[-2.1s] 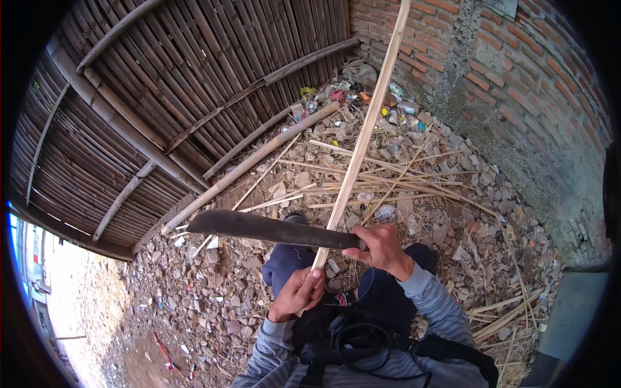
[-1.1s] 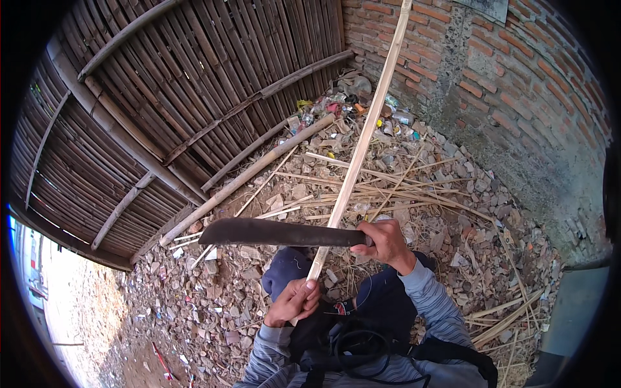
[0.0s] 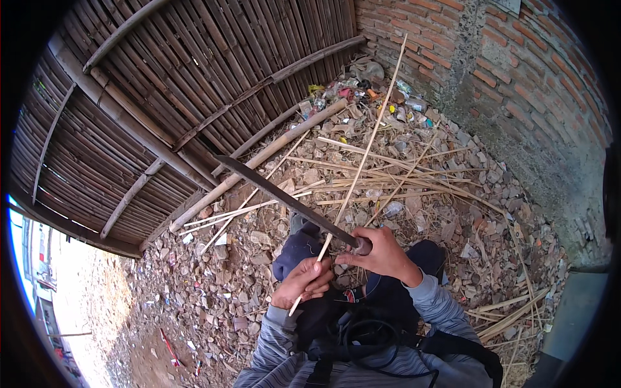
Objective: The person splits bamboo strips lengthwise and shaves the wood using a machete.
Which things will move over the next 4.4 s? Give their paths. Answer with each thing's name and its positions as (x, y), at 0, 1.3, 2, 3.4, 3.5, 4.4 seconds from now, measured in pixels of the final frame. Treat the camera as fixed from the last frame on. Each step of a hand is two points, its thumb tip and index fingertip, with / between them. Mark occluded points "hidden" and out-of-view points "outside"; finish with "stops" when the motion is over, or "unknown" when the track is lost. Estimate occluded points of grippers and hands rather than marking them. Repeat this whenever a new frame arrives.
machete: (296, 205) (299, 215) (286, 231) (280, 224) (278, 225) (288, 210)
long pale bamboo strip: (357, 175) (358, 177) (355, 168) (353, 160) (347, 159) (344, 168)
left hand: (318, 260)/(319, 277) (354, 270)/(332, 275) (344, 265)/(331, 267) (344, 269)/(325, 272) (345, 268)/(325, 271) (346, 263)/(328, 272)
right hand: (340, 257)/(356, 243) (345, 253)/(355, 245) (352, 254)/(356, 245) (349, 248)/(351, 237) (345, 253)/(347, 239) (356, 231)/(358, 222)

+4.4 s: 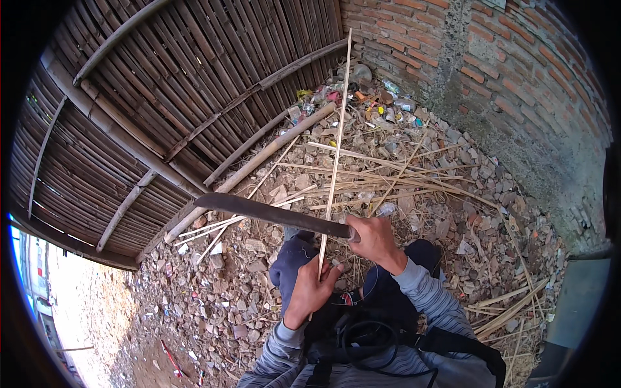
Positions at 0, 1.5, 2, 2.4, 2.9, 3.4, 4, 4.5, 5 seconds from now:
machete: (281, 215) (298, 190) (306, 180) (336, 139) (294, 199) (394, 153) (393, 146) (364, 151) (287, 229)
long pale bamboo strip: (335, 171) (342, 166) (358, 159) (366, 158) (351, 179) (378, 192) (382, 195) (372, 187) (353, 178)
left hand: (341, 266)/(324, 275) (330, 264)/(327, 270) (332, 270)/(327, 276) (330, 291)/(325, 294) (318, 283)/(320, 301) (322, 296)/(333, 311) (331, 277)/(346, 282) (339, 269)/(343, 283) (344, 268)/(325, 271)
right hand: (350, 233)/(352, 224) (351, 226)/(354, 215) (360, 215)/(363, 206) (371, 195)/(378, 191) (351, 239)/(358, 235) (365, 218)/(361, 213) (366, 225)/(370, 226) (370, 232)/(375, 232) (351, 249)/(358, 240)

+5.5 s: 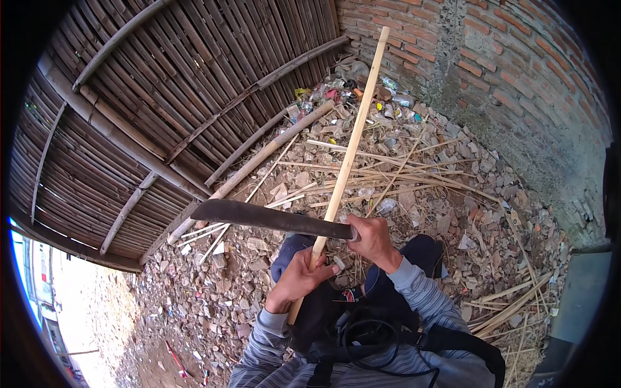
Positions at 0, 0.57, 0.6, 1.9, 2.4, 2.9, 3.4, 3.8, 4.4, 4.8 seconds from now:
machete: (279, 219) (295, 174) (288, 187) (319, 161) (359, 167) (364, 195) (365, 203) (377, 200) (453, 178) (346, 208)
long pale bamboo strip: (345, 171) (337, 170) (335, 170) (342, 172) (359, 218) (334, 231) (346, 227) (346, 199) (333, 202) (343, 213)
left hand: (340, 268)/(316, 267) (338, 269)/(316, 264) (337, 268)/(315, 263) (332, 257)/(318, 270) (340, 270)/(337, 289) (318, 279)/(309, 248) (310, 240)/(320, 235) (264, 183)/(298, 198) (260, 179)/(279, 205) (278, 195)/(295, 224)
right hand: (346, 234)/(348, 227) (348, 215)/(352, 208) (345, 220)/(348, 213) (347, 224)/(348, 221) (356, 234)/(353, 230) (358, 223)/(358, 228) (361, 228)/(359, 231) (378, 232)/(369, 245) (433, 214)/(403, 226) (368, 243)/(369, 263)

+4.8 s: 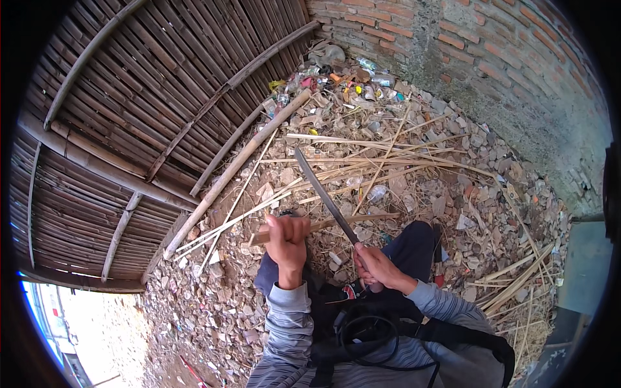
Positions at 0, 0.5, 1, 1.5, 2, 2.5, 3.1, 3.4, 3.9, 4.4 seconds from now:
machete: (333, 210) (340, 212) (338, 214) (339, 210) (344, 211) (351, 203) (336, 204) (282, 224) (275, 230) (267, 216)
long pale bamboo strip: (327, 223) (344, 226) (344, 227) (345, 229) (348, 226) (340, 231) (323, 240) (310, 264) (278, 282) (237, 325)
left hand: (253, 214)/(277, 241) (272, 233)/(284, 251) (278, 238)/(284, 255) (282, 238)/(283, 253) (285, 236)/(285, 254) (284, 248)/(282, 261) (225, 263)/(252, 273) (205, 321)/(239, 313) outside/(191, 383) outside
right hand: (360, 244)/(364, 265) (368, 251)/(371, 265) (363, 256)/(363, 260) (362, 253)/(366, 257) (366, 254)/(366, 263) (371, 237)/(375, 248) (357, 247)/(358, 249) (335, 260)/(343, 259) (327, 268)/(337, 262) (315, 248)/(331, 243)

